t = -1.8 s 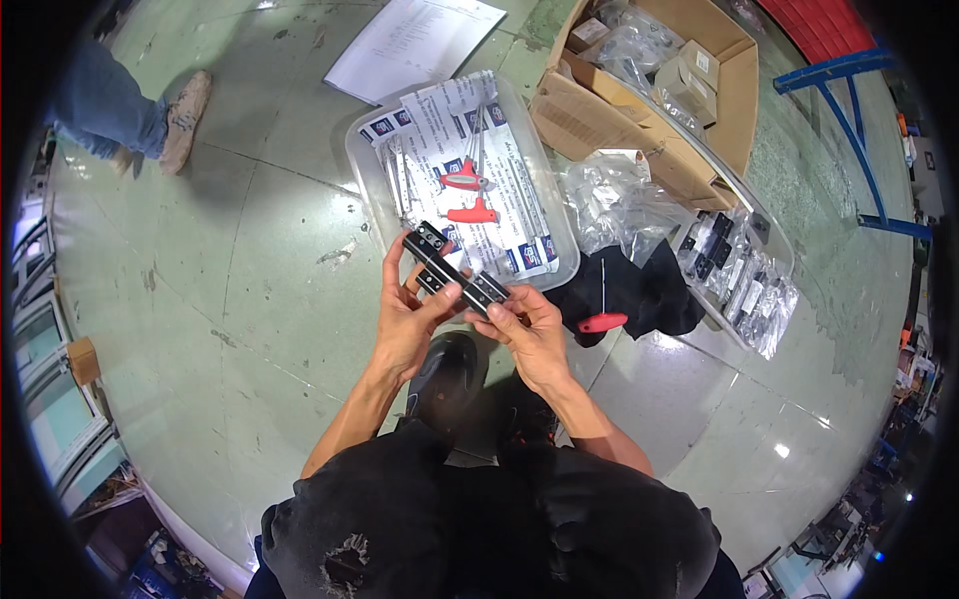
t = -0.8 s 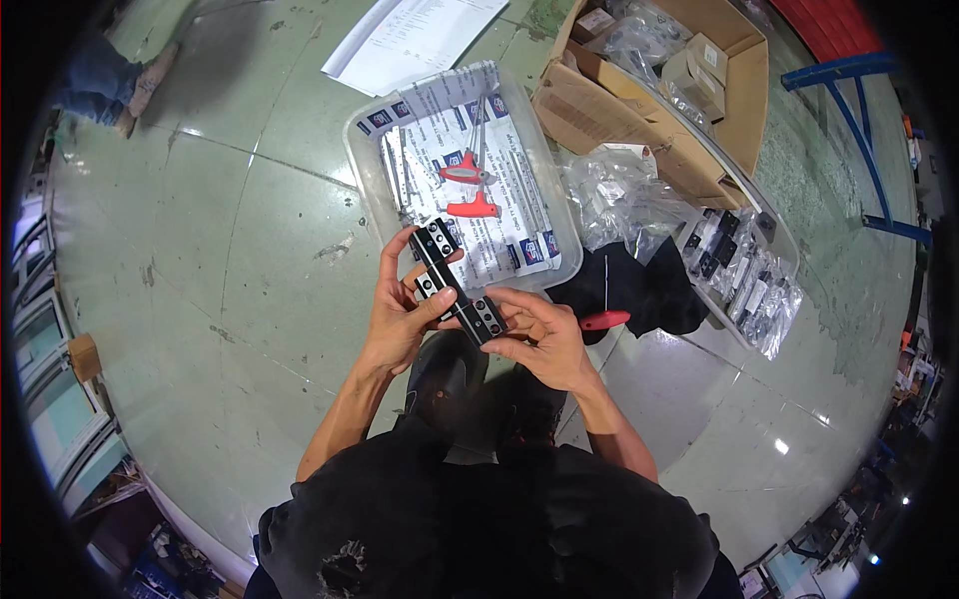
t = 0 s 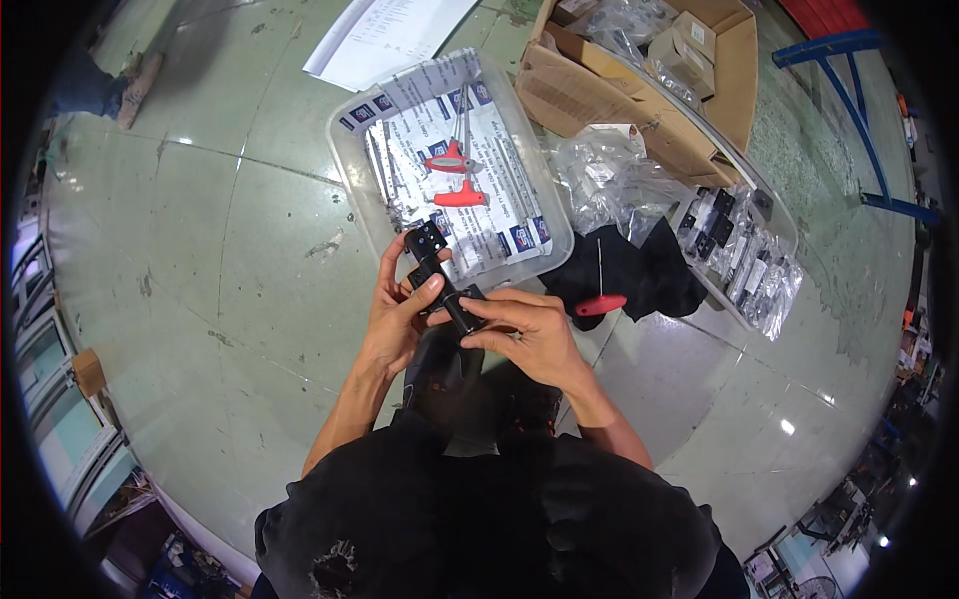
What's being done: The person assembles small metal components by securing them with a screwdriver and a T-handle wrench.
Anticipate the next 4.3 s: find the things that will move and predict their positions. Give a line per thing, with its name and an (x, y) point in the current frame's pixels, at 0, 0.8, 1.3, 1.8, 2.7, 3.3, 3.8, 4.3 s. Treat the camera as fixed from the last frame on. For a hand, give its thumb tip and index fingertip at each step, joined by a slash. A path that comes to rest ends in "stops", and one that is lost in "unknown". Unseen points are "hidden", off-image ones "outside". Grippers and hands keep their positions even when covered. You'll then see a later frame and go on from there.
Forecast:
black metal hinge: (441, 280) (447, 279) (442, 270) (415, 261) (430, 272) (435, 280) (441, 289) (429, 293)
red T-handle hex wrench: (601, 298) (601, 298) (601, 301) (622, 351) (563, 344) (568, 345) (565, 345) (546, 364)
left hand: (437, 279)/(411, 232) (456, 310)/(420, 228) (460, 317)/(402, 224) (451, 308)/(361, 210) (460, 327)/(390, 218) (458, 338)/(408, 225) (458, 341)/(407, 238) (451, 345)/(405, 245)
right hand: (473, 338)/(469, 298) (481, 343)/(478, 309) (606, 323)/(594, 299) (622, 348)/(617, 322) (584, 359)/(570, 339) (583, 379)/(561, 357) (573, 354)/(585, 305) (565, 371)/(574, 336)

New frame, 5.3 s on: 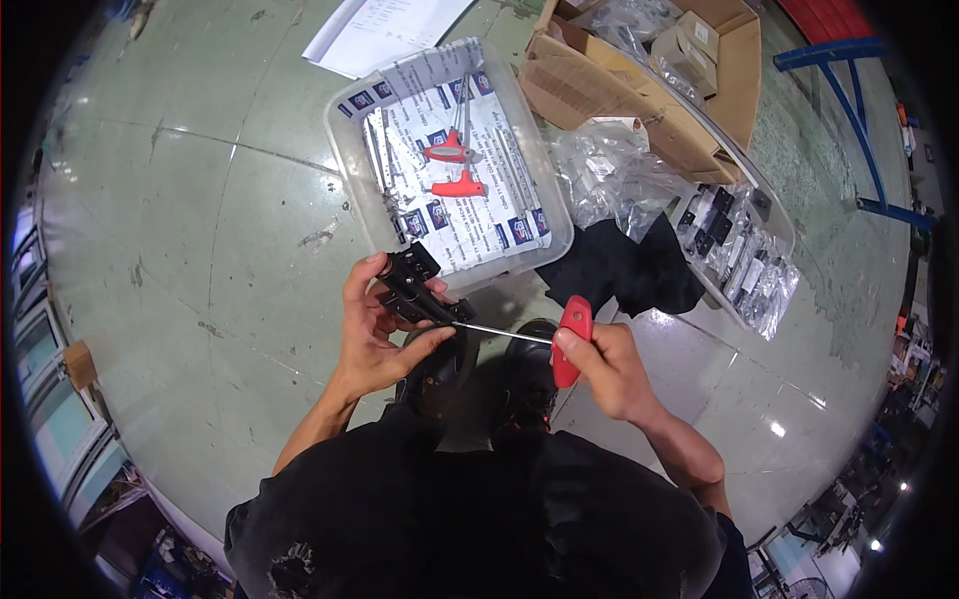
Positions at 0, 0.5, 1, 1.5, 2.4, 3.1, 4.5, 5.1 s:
red T-handle hex wrench: (560, 341) (554, 353) (573, 331) (560, 356) (561, 356) (568, 372) (554, 323) (518, 333)
left hand: (444, 335)/(381, 248) (444, 337)/(387, 227) (455, 334)/(400, 235) (451, 336)/(387, 232) (449, 338)/(366, 234) (454, 342)/(375, 242) (443, 313)/(383, 237) (454, 309)/(393, 235)
right hand: (542, 359)/(554, 353) (581, 356)/(580, 317) (576, 339)/(587, 311) (595, 359)/(582, 334) (594, 367)/(583, 323) (551, 383)/(570, 337) (543, 349)/(525, 329) (475, 371)/(475, 342)

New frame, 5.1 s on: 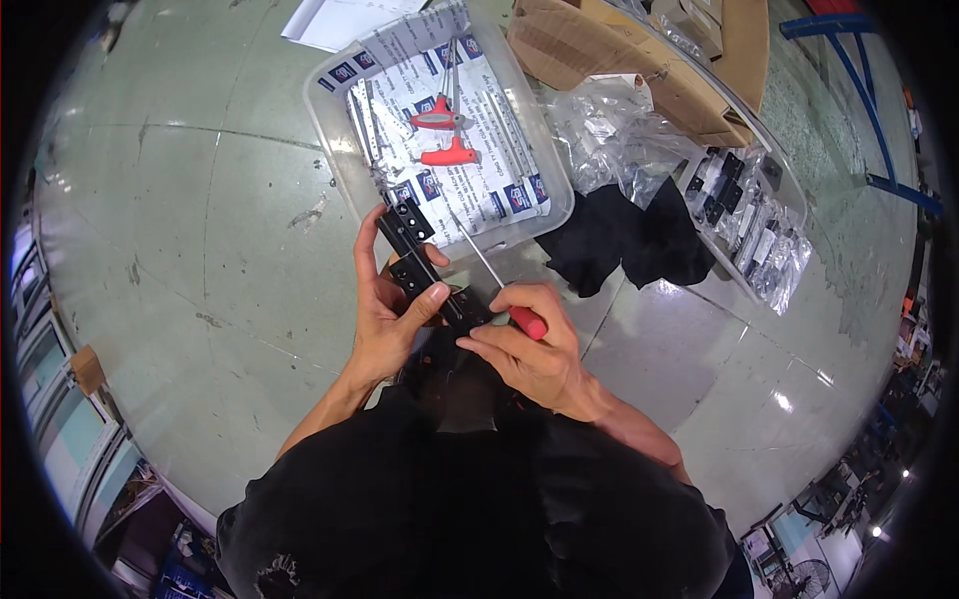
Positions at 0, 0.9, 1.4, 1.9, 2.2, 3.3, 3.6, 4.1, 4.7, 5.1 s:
black metal hinge: (426, 273) (436, 288) (444, 299) (436, 297) (432, 301) (431, 303) (426, 307) (431, 305) (422, 302) (426, 310)
red T-handle hex wrench: (515, 308) (573, 284) (562, 310) (549, 311) (551, 318) (548, 337) (541, 337) (554, 336) (542, 337) (542, 339)
left hand: (444, 284)/(378, 208) (434, 274)/(403, 213) (453, 299)/(437, 236) (444, 295)/(437, 239) (436, 296)/(428, 239) (435, 300)/(432, 247) (433, 302)/(433, 250) (438, 298)/(439, 255) (432, 296)/(420, 251) (431, 306)/(426, 267)
right hand: (470, 350)/(469, 319) (552, 300)/(571, 256) (546, 327)/(560, 294) (549, 325)/(547, 295) (531, 331)/(547, 294) (531, 341)/(550, 268) (510, 359)/(555, 272) (521, 341)/(524, 318) (506, 387)/(548, 275) (539, 329)/(527, 343)

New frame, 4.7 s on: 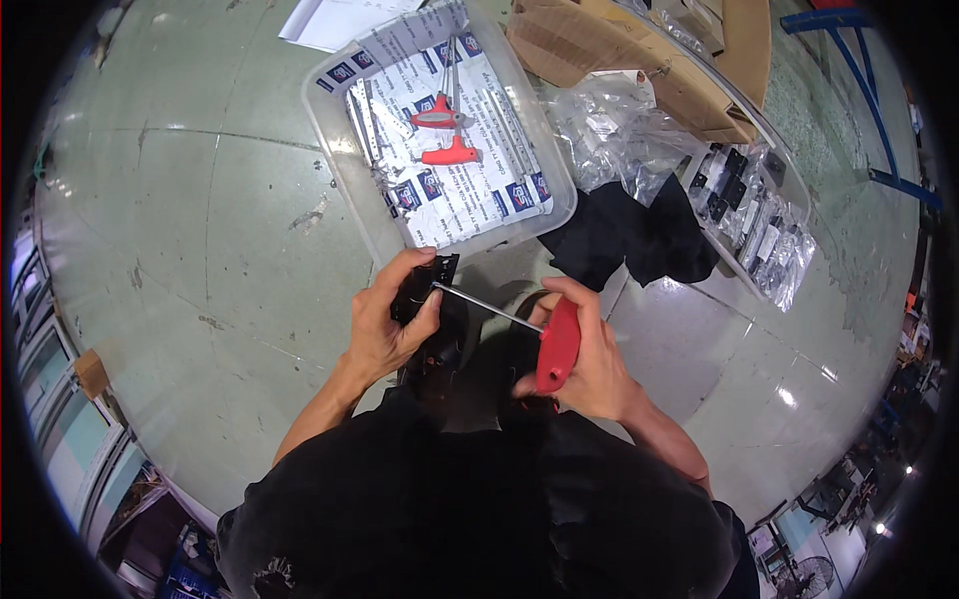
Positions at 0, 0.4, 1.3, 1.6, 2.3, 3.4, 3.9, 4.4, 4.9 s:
black metal hinge: (427, 302) (431, 311) (440, 311) (448, 313) (445, 312) (448, 311) (450, 313) (442, 307) (458, 293)
red T-handle hex wrench: (548, 337) (548, 339) (552, 337) (558, 348) (555, 346) (554, 342) (558, 347) (555, 329) (562, 323)
left hand: (437, 297)/(424, 251) (436, 306)/(431, 267) (449, 307)/(444, 268) (457, 313)/(456, 276) (451, 307)/(445, 263) (462, 305)/(455, 264) (462, 306)/(457, 262) (457, 306)/(454, 266) (469, 298)/(461, 255)
right hand: (512, 387)/(554, 275) (545, 329)/(533, 342) (523, 334)/(517, 313) (557, 338)/(578, 285) (557, 377)/(515, 324) (551, 315)/(525, 313) (525, 360)/(536, 319) (532, 329)/(543, 291) (589, 282)/(559, 280)

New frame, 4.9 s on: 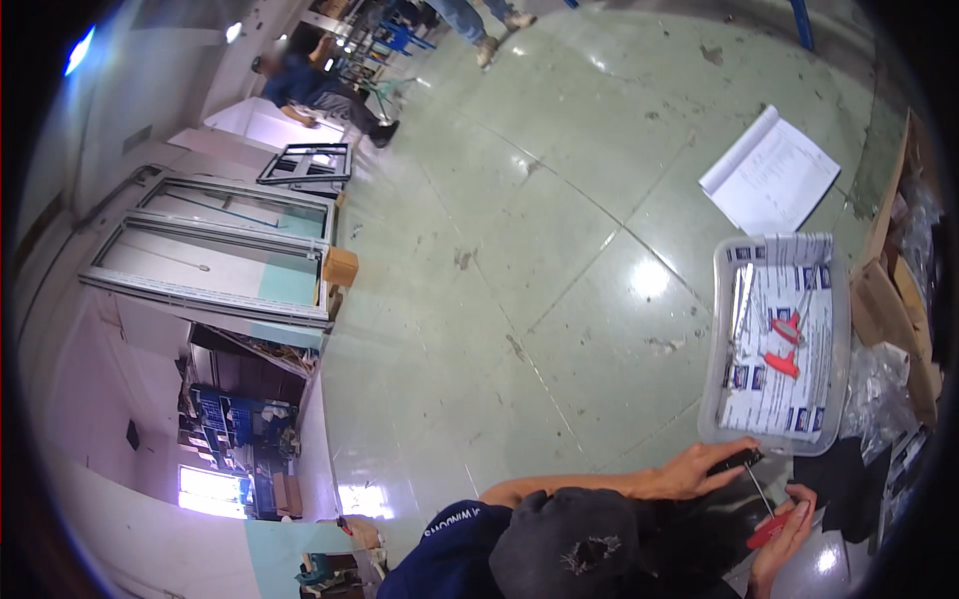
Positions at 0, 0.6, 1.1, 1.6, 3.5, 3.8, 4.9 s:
black metal hinge: (731, 463) (720, 422) (709, 451) (714, 451) (710, 464) (693, 471) (746, 466)
red T-handle hex wrench: (772, 521) (800, 508) (796, 495) stops
left hand: (734, 471)/(752, 438) (735, 413)/(738, 389) (723, 416)/(730, 403) (724, 413)/(732, 408) (731, 418)/(713, 437) (708, 423)/(692, 444) (746, 450)/(747, 445)
right hand: (805, 501)/(790, 491) (811, 495)/(803, 496) (772, 504)/(800, 483) (692, 489)/(697, 482) (694, 490)/(705, 486) (693, 478)/(673, 499) (733, 488)/(726, 490)

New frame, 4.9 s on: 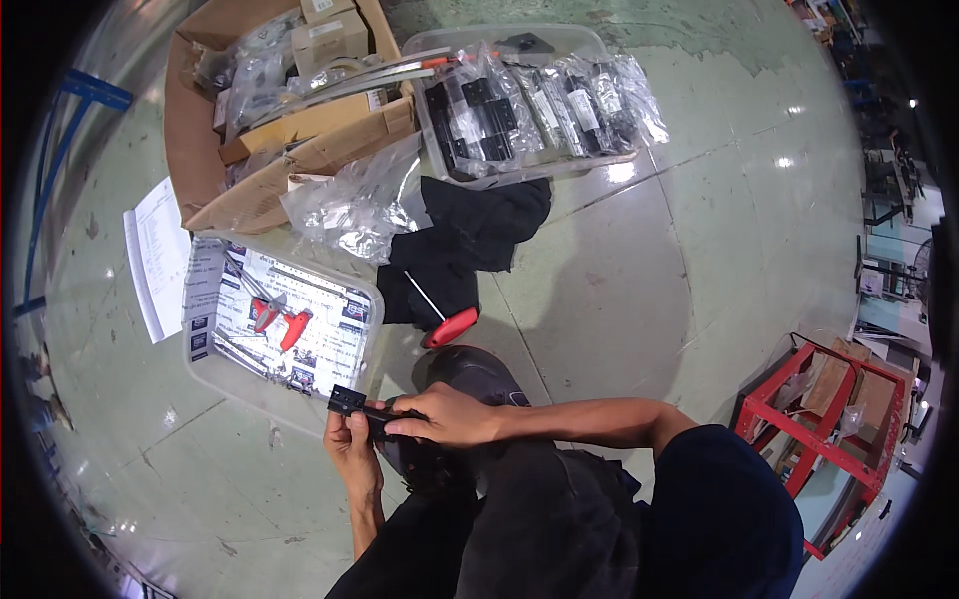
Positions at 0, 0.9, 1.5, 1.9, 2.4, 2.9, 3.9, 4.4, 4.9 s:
black metal hinge: (372, 413) (482, 123) (472, 113) (457, 123) (461, 124) (456, 133) stops
clear plastic bag of hinge parts: (641, 100) (641, 100) (641, 100) (641, 100) (641, 100) (638, 99) (323, 430) (359, 396) (365, 422)
right hand: (392, 430)/(404, 424) (490, 158)/(485, 155) (475, 121)/(483, 119) (457, 148)/(476, 127) (463, 156)/(475, 146) (647, 123)/(666, 132) (353, 409)/(359, 397) (410, 345)/(395, 353) (368, 376)/(381, 382)

